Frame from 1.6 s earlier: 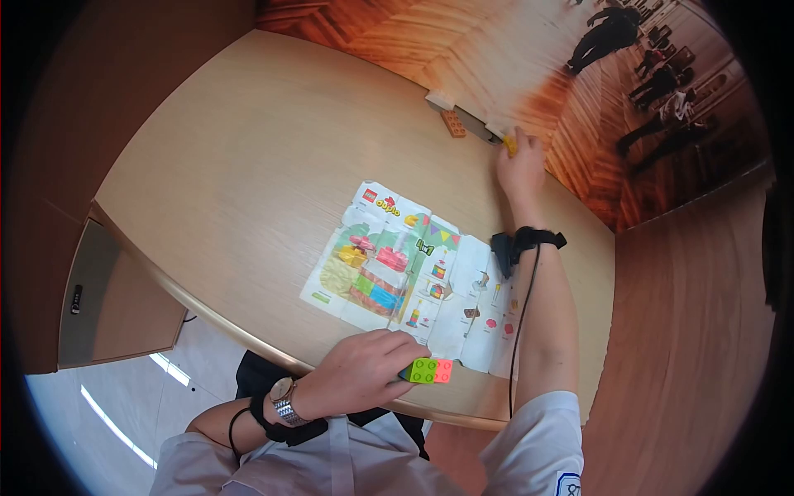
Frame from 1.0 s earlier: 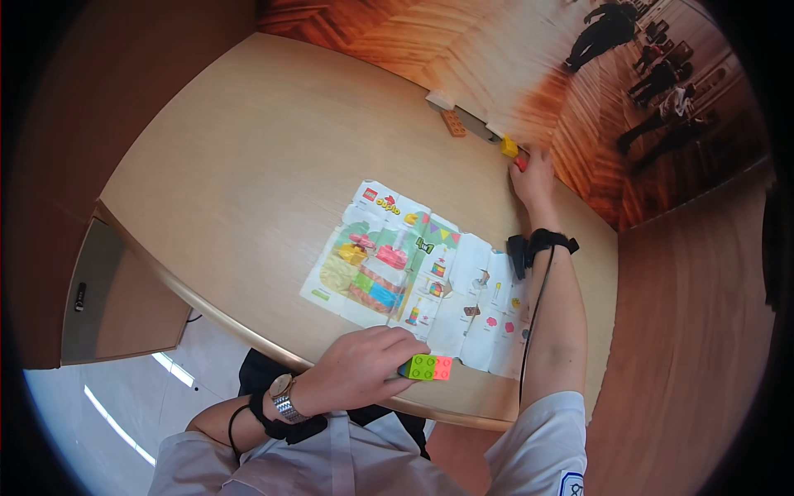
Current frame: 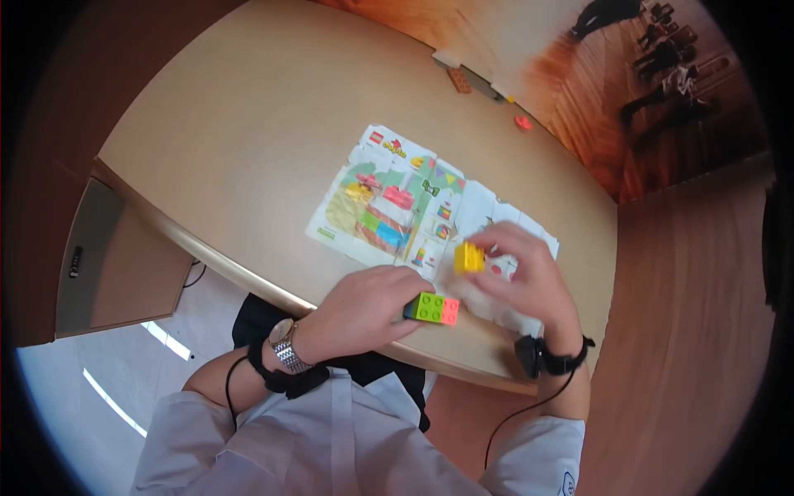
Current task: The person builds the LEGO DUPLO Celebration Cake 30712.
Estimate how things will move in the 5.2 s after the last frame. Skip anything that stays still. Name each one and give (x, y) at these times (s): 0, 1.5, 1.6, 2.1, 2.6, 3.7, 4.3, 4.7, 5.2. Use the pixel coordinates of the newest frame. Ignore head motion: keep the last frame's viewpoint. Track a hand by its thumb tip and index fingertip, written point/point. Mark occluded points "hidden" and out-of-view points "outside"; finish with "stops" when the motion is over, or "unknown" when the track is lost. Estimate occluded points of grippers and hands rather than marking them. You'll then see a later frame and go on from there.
green, pink and blue brick stack: (432, 309) (429, 307) (429, 308) (427, 314) (437, 319) (452, 324) (450, 322) (450, 318) (439, 315)
yellow square brick: (469, 258) (453, 312) (454, 311) (451, 322) (460, 326) (469, 327) (469, 329) (470, 330) hidden
light brown flat plate brick: (459, 79) (459, 79) (459, 79) (459, 79) (459, 79) (459, 79) (475, 135) (483, 211) (459, 317)
left hand: (421, 319)/(426, 292) (423, 323)/(430, 288) (423, 324)/(430, 289) (423, 333)/(425, 296) (426, 334)/(437, 300) (427, 322)/(441, 297) (426, 327)/(443, 294) (429, 327)/(444, 293) (433, 331)/(442, 294)
right hand: (475, 271)/(474, 239) (469, 215)/(465, 210) (468, 216)/(466, 209) (470, 213)/(467, 205) (470, 217)/(468, 212) (447, 87)/(472, 60) (460, 138)/(466, 125) (481, 224)/(486, 195) (454, 331)/(463, 299)

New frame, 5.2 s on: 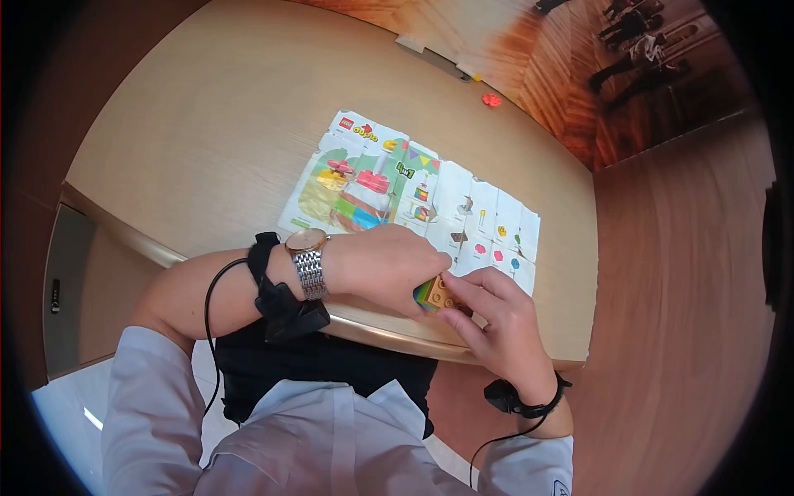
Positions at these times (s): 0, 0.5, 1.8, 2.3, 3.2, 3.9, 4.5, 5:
green, pink and blue brick stack: (424, 296) (428, 296) (442, 303) (438, 299) (431, 292) (431, 291) (431, 291) (429, 298)
white curved brick: (411, 43) (411, 43) (397, 42) (424, 157) (465, 293) (465, 293) (464, 298) (459, 303)
left hand: (420, 314)/(424, 275) (429, 324)/(422, 278) (436, 305)/(433, 283) (436, 319)/(430, 286) (443, 316)/(424, 281) (444, 316)/(425, 281) (455, 311)/(458, 269) (445, 318)/(443, 286)
right hand: (444, 311)/(449, 276) (446, 313)/(452, 276) (398, 51)/(407, 33) (427, 178)/(429, 155) (466, 310)/(476, 277) (465, 311)/(476, 281) (461, 315)/(473, 280) (496, 213)/(496, 189)

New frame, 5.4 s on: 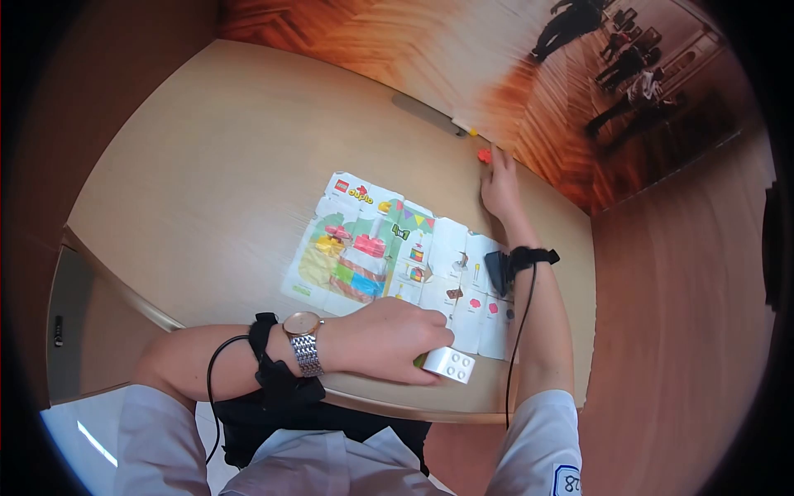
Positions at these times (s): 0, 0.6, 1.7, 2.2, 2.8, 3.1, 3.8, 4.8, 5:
green, pink and blue brick stack: (421, 361) (417, 353) (408, 351) stops
white curved brick: (449, 363) (446, 354) (431, 353) (430, 350) stops
coral flower piece: (485, 155) (510, 235) (463, 347) (458, 353) (455, 346) (451, 343) (455, 346) (451, 348) (447, 348)
left hand: (438, 378)/(432, 347) (430, 371)/(428, 340) (426, 369)/(427, 338) (425, 367)/(424, 334) (425, 364)/(421, 331) stops
right hand: (488, 163)/(493, 142) (502, 241)/(501, 218) (446, 365)/(452, 331) (438, 373)/(447, 338) (430, 367)/(445, 330) (431, 365)/(440, 330) (434, 364)/(447, 330) (442, 363)/(450, 331) (438, 365)/(444, 329)

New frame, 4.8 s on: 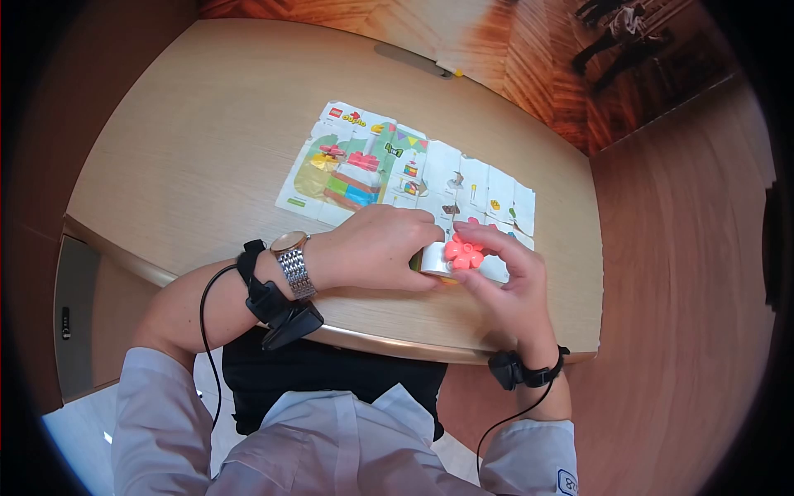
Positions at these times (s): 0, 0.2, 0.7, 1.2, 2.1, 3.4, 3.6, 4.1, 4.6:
green, pink and blue brick stack: (416, 262) (416, 261) (416, 263) (416, 263) (418, 269) (423, 279) stops
white curved brick: (438, 259) (437, 259) (437, 262) (439, 263) (441, 268) (454, 275) stops
coral flower piece: (464, 253) (460, 255) (460, 252) (461, 254) (464, 263) (485, 268) (482, 267) (474, 274) (475, 274)
left hand: (435, 280)/(426, 248) (433, 278)/(425, 248) (433, 283)/(427, 251) (433, 284)/(427, 248) (432, 291)/(427, 254) (424, 291)/(439, 252) stops
right hand: (457, 271)/(461, 232) (453, 274)/(454, 232) (449, 272)/(456, 229) (450, 273)/(458, 230) (455, 281)/(459, 242) (479, 281)/(483, 242) (477, 283)/(478, 244) (465, 291)/(470, 251) (467, 291)/(470, 251)

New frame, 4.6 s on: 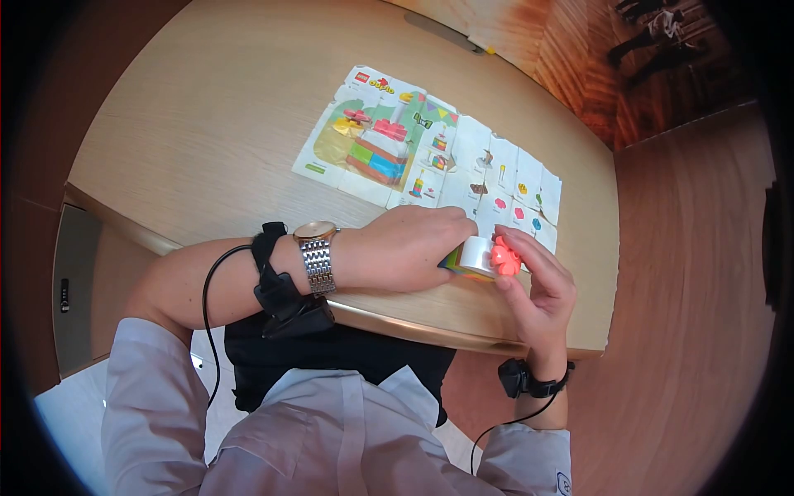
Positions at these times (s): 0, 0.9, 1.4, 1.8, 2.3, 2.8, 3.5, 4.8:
white curved brick: (479, 255) (477, 254) (476, 253) (475, 254) (473, 255) (471, 240) (461, 259) (461, 259)
coral flower piece: (505, 258) (502, 259) (502, 257) (502, 259) (500, 258) (498, 238) (488, 266) (488, 266)
right hand: (495, 275)/(502, 233) (492, 279)/(499, 234) (492, 278)/(498, 234) (491, 278)/(499, 235) (525, 225)/(525, 184) (495, 181)/(481, 181) (478, 201)/(470, 200) (481, 202)/(474, 199)

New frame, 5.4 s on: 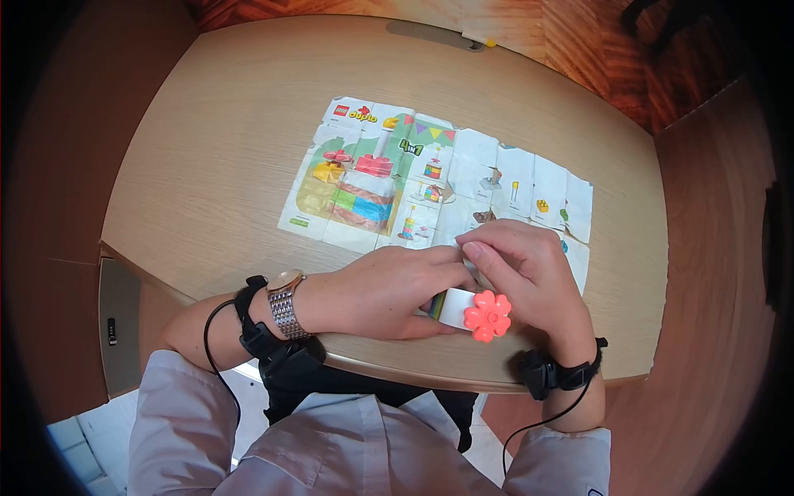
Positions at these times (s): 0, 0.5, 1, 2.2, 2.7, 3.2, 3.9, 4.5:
green, pink and blue brick stack: (435, 305) (436, 305) (433, 302) (433, 285) (431, 284) (434, 286) (445, 294) (450, 295)
white curved brick: (457, 309) (457, 306) (457, 305) (455, 287) (456, 283) (460, 285) (473, 291) (477, 291)
coral flower piece: (488, 315) (489, 313) (488, 310) (486, 292) (486, 288) (491, 289) (503, 296) (507, 295)
white toy candle with yellow flame: (479, 38) (479, 38) (479, 38) (479, 38) (479, 38) (479, 38) (479, 38) (523, 86)
left hand: (440, 326)/(469, 286) (444, 328)/(465, 288) (450, 331)/(466, 289) (449, 311)/(461, 268) (441, 310)/(457, 266) (446, 306)/(457, 265) (442, 305)/(458, 271) (445, 308)/(462, 273)
right hand: (471, 246)/(467, 239) (470, 247)/(468, 240) (471, 249)/(468, 239) (496, 201)/(492, 200) (501, 193)/(496, 194) (500, 199)/(496, 195) (481, 44)/(482, 31) (516, 86)/(516, 78)

